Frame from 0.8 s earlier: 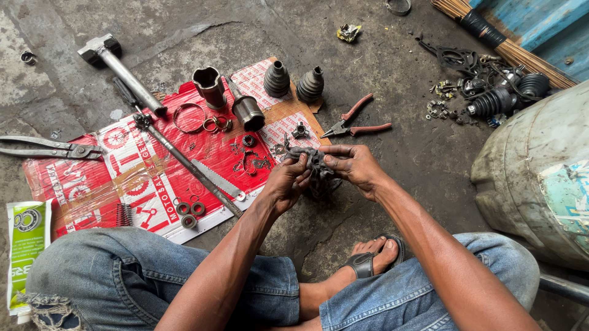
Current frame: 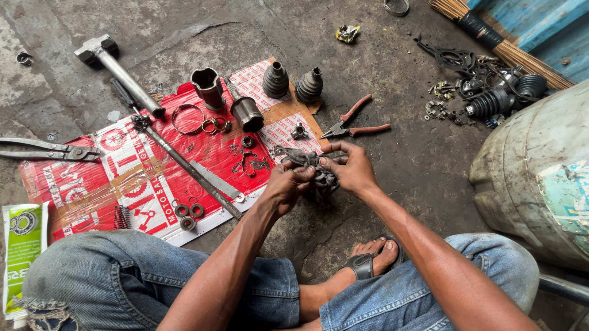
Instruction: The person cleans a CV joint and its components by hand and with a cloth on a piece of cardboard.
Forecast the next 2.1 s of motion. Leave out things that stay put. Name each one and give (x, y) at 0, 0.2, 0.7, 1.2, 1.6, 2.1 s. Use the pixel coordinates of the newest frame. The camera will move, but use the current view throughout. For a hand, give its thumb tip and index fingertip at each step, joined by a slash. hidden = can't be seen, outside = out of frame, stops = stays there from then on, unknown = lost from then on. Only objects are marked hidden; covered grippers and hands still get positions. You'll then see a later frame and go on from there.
dark grey cloth rag: (315, 169) (314, 167) (307, 166) (310, 162) (308, 158) (306, 157)
left hand: (311, 169)/(309, 161) (309, 172)/(306, 159) (302, 160)/(308, 156) (301, 162)/(303, 141) (307, 167)/(311, 147) (301, 161)/(307, 142)
right hand: (321, 162)/(323, 151) (332, 165)/(328, 150) (316, 184)/(313, 163) (332, 175)/(327, 160) (320, 180)/(322, 165) (323, 187)/(318, 162)

